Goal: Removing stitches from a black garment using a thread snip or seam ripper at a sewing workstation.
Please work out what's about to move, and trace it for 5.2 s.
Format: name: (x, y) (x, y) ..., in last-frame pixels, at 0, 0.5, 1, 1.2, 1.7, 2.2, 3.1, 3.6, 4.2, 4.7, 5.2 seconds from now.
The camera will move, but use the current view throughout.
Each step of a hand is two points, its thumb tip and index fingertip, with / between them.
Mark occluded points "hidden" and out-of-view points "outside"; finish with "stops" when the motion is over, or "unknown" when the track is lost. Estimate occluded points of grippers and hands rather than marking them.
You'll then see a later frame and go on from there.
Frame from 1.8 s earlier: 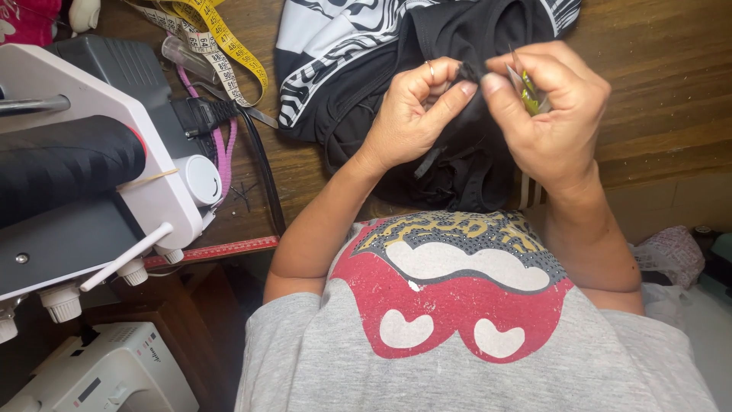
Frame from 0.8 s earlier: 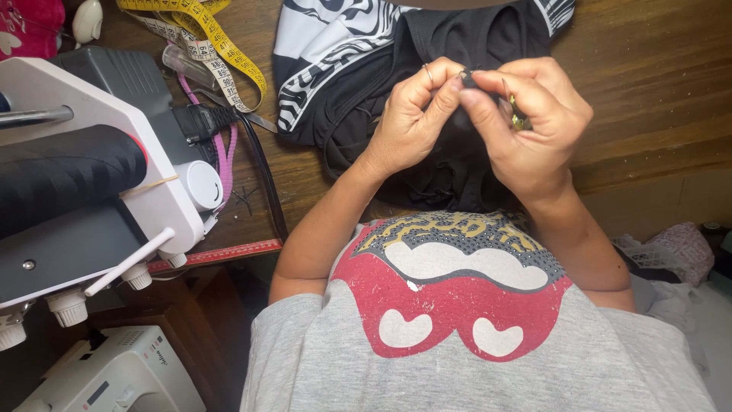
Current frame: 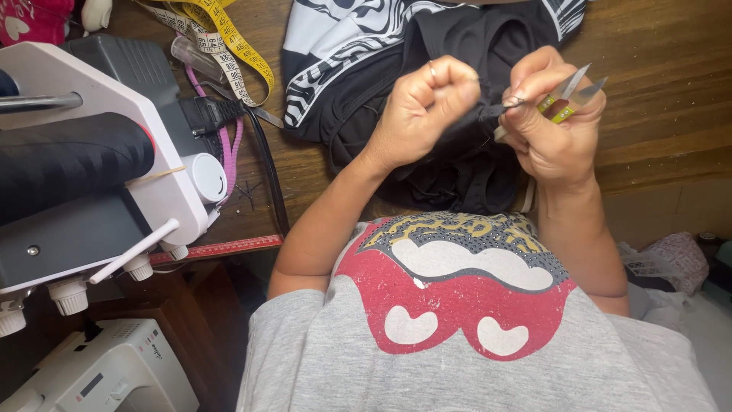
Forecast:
green-handled thread snips: (563, 101) (557, 102) (548, 79) (527, 72) (542, 136) (522, 128) (519, 126) (522, 132) (535, 148) (524, 140) (509, 130)
black garment with zebra-print panels: (435, 86) (438, 84) (435, 80) (427, 78) (416, 101) (424, 97) (435, 96) (438, 97) (442, 94) (441, 99) (429, 127)
left hand: (470, 84)/(471, 97) (469, 90)/(466, 101) (489, 135)/(492, 128) (478, 118)/(487, 105) (482, 108)/(493, 95) (486, 107)/(492, 108) (497, 114)/(504, 112) (502, 119)/(510, 118) (503, 122)/(515, 122) (489, 114)/(500, 114) (465, 109)/(483, 94)
right hand: (509, 101)/(521, 100) (508, 102)/(518, 99) (504, 89)/(507, 84) (490, 82)/(484, 77) (554, 107)/(511, 127) (532, 118)/(515, 162) (522, 116)/(533, 165) (525, 121)/(533, 169) (530, 125)/(528, 173) (520, 114)/(511, 162) (497, 100)/(501, 146)

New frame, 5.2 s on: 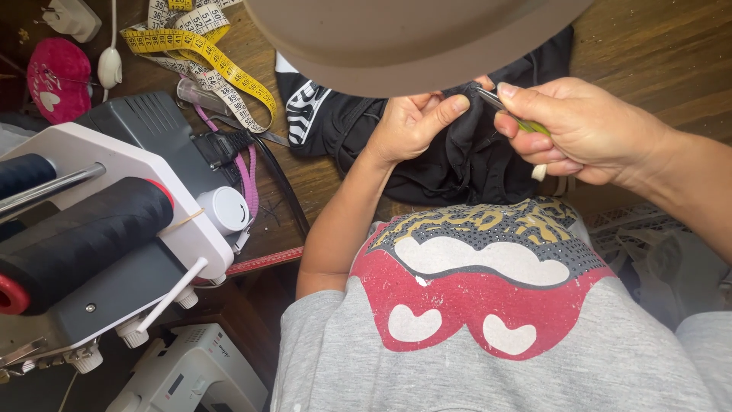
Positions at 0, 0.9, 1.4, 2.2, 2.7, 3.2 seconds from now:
green-handled thread snips: (517, 116) (524, 124) (575, 119) (521, 121) (536, 125) (521, 111)
black garment with zebra-print panels: (429, 126) (429, 123) (426, 103) (427, 84) stops
left hand: (464, 101)/(482, 81) (477, 110)/(496, 106) (478, 110)/(490, 102) (475, 128)/(486, 93) (473, 126)/(483, 92) (471, 108)/(477, 110)
right hand: (499, 85)/(510, 134) (506, 103)/(523, 144) (504, 132)/(536, 112) (483, 110)/(494, 104) (510, 100)/(508, 99) (493, 101)/(498, 89)

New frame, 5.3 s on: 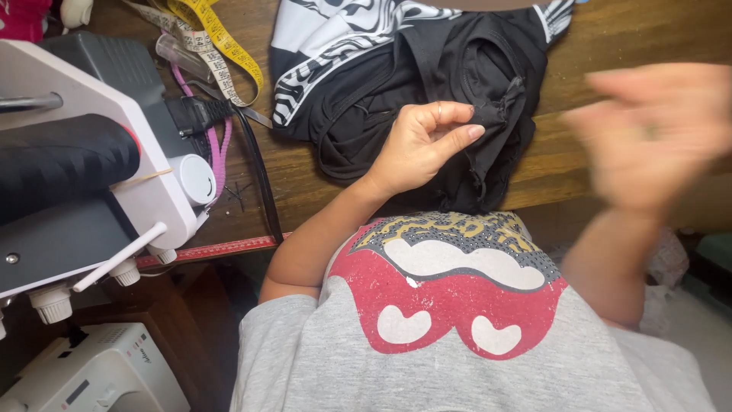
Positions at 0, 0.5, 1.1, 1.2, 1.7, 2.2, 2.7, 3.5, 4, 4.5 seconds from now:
green-handled thread snips: hidden (530, 108) (569, 98) (542, 112) (494, 131) (495, 136) (510, 112) (494, 106) (487, 146) (488, 147)
left hand: (476, 133)/(476, 117) (482, 127)/(486, 110) (441, 121)/(437, 125) (448, 121)/(450, 120) (461, 152)/(442, 102) (448, 142)/(442, 147) (445, 154)/(456, 152) (439, 138)/(436, 145) (453, 136)/(437, 144) (458, 139)/(439, 147)
right hand: (570, 98)/(597, 78) (493, 112)/(494, 71) (547, 74)/(536, 84) (520, 97)/(511, 104) (461, 144)/(463, 125) (451, 127)/(453, 127) (473, 113)/(470, 124) (453, 103)/(463, 117) (497, 139)/(474, 170) (501, 143)/(487, 177)

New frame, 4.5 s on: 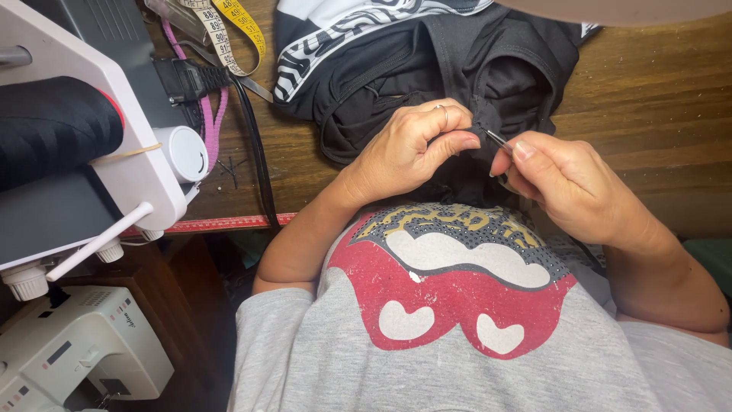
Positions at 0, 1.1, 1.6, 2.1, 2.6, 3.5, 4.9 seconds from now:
green-handled thread snips: (506, 147) (501, 146) (559, 130) (518, 134) (531, 103) (545, 103) (521, 168)
black garment with zebra-print panels: (432, 76) (440, 80) stops
left hand: (476, 137)/(453, 143) (492, 145)/(470, 143) (487, 149)/(474, 148) (477, 160)/(471, 157) (480, 155)/(472, 158) (485, 166)/(483, 156) (488, 150)/(488, 138)
right hand: (520, 144)/(499, 178) (507, 148)/(520, 188) (523, 136)/(522, 112) (479, 157)/(484, 121) (493, 98)/(511, 113) (500, 97)/(518, 105) (536, 151)/(501, 184)

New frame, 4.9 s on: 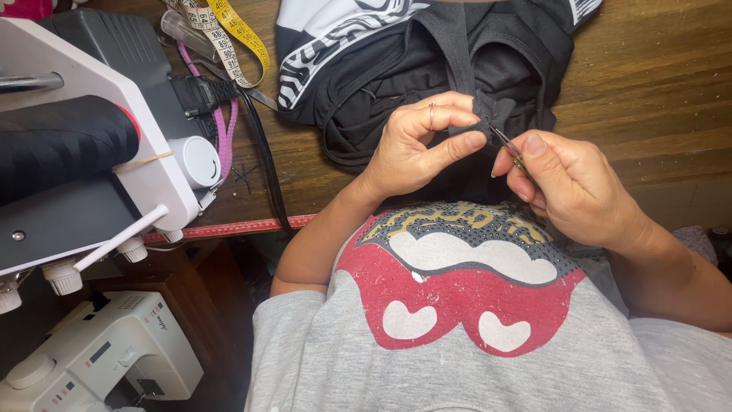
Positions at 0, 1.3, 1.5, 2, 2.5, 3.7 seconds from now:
green-handled thread snips: (516, 157) (518, 147) (512, 136) (550, 151) (540, 82) (569, 104)
left hand: (480, 140)/(479, 128) (490, 137)/(491, 127) (495, 135)/(491, 123) (480, 130)/(479, 124) (472, 136)/(475, 136) (463, 126)/(437, 82)
right hand: (528, 138)/(498, 174) (524, 133)/(510, 174) (521, 132)/(509, 169) (556, 132)/(530, 155) (501, 88)/(517, 97) (534, 84)/(530, 86)

